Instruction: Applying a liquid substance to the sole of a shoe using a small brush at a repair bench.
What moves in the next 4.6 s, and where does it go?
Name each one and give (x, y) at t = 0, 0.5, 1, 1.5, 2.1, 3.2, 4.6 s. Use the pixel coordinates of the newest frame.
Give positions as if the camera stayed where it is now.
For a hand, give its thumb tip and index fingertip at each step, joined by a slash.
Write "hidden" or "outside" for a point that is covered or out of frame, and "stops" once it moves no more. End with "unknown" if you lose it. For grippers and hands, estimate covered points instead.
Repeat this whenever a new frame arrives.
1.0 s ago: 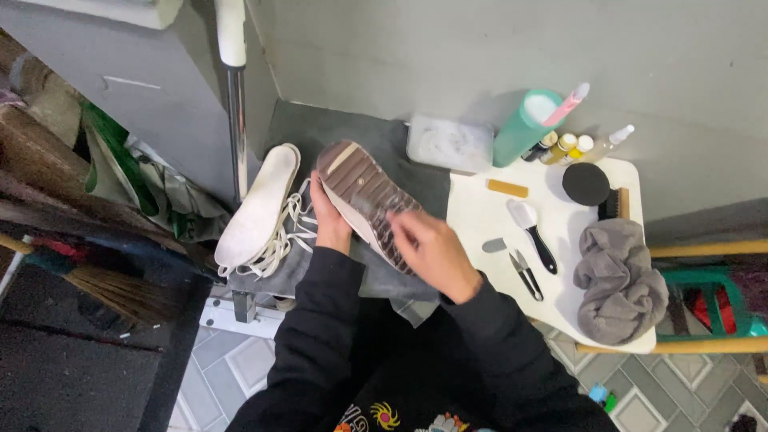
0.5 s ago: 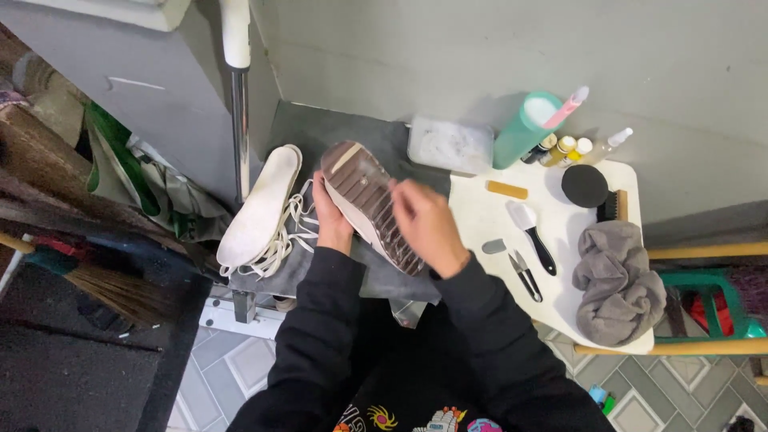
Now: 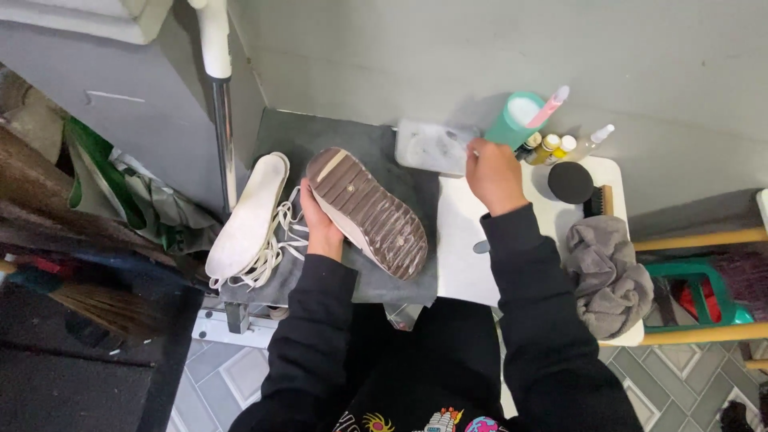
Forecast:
small white-handled brush: (462, 143) (456, 155) (458, 173) (456, 172) (456, 171) (370, 195) (398, 233)
right hand: (473, 155)/(469, 154) (470, 164)/(466, 169) (465, 190)/(465, 184) (465, 194)/(464, 189) (465, 194)/(464, 189) (383, 214)/(381, 218) (395, 237)/(392, 241)

